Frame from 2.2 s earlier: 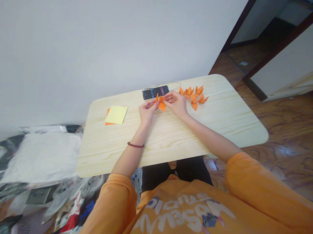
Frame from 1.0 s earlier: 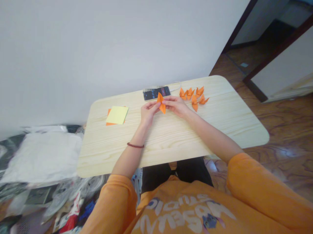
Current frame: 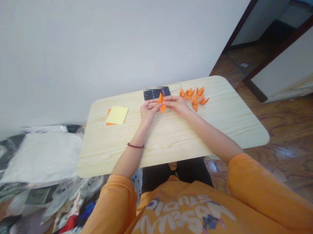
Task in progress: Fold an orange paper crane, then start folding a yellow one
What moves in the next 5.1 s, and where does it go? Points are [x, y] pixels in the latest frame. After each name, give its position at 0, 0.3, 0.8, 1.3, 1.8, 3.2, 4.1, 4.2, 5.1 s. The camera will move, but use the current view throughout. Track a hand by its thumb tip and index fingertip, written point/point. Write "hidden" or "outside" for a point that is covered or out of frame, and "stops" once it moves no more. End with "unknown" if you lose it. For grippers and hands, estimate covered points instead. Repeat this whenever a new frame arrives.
partly folded orange paper: [162, 103] [162, 104] [162, 103] [161, 103] [161, 104] [164, 106] [164, 106] [164, 107] [166, 109]
left hand: [163, 103]/[157, 102] [163, 104]/[154, 106] [163, 104]/[155, 106] [162, 103]/[155, 105] [163, 104]/[156, 105] [164, 108]/[160, 107] [166, 109]/[161, 106] [165, 109]/[161, 106] [167, 111]/[163, 107]

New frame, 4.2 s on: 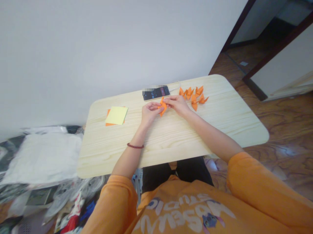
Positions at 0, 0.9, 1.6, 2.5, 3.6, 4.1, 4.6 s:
right hand: [162, 101]/[163, 102] [162, 99]/[164, 101] [166, 93]/[166, 100] [164, 101]/[164, 100] [163, 99]/[165, 100] [163, 98]/[165, 100] [162, 96]/[167, 100]

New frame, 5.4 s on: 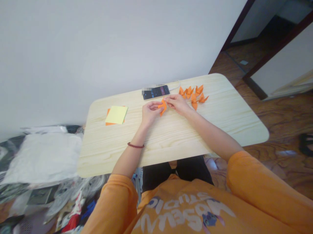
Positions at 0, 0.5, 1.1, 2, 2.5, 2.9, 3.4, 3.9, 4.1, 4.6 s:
partly folded orange paper: [164, 107] [161, 105] [159, 104] [161, 108] [163, 110] [155, 102] [157, 103] stops
left hand: [165, 108]/[162, 104] [163, 107]/[159, 103] [161, 105]/[156, 102] [163, 109]/[159, 106] [164, 113]/[161, 108] [158, 103]/[151, 97] [159, 102]/[155, 101] [160, 102]/[155, 100] [159, 102]/[155, 100] [162, 104]/[158, 102]
right hand: [161, 99]/[165, 102] [160, 100]/[165, 104] [160, 104]/[163, 105] [161, 103]/[164, 105] [163, 100]/[166, 102] [161, 99]/[165, 101] [158, 105]/[161, 107] [158, 106]/[160, 108] [158, 107]/[160, 109] [161, 109]/[162, 109]

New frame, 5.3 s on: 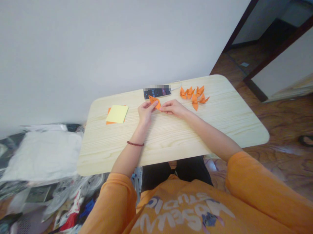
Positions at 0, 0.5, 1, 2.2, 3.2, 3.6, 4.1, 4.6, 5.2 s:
left hand: [159, 102]/[155, 102] [156, 99]/[153, 100] [157, 101]/[153, 98] [158, 101]/[157, 103] [159, 102]/[157, 103] [159, 102]/[157, 103] [158, 103]/[159, 103] stops
right hand: [158, 110]/[160, 111] [161, 106]/[165, 107] [164, 99]/[167, 102] [161, 99]/[163, 103] [164, 101]/[166, 102] [161, 101]/[164, 103] [165, 95]/[168, 98] [163, 98]/[166, 100] [165, 100]/[167, 101]

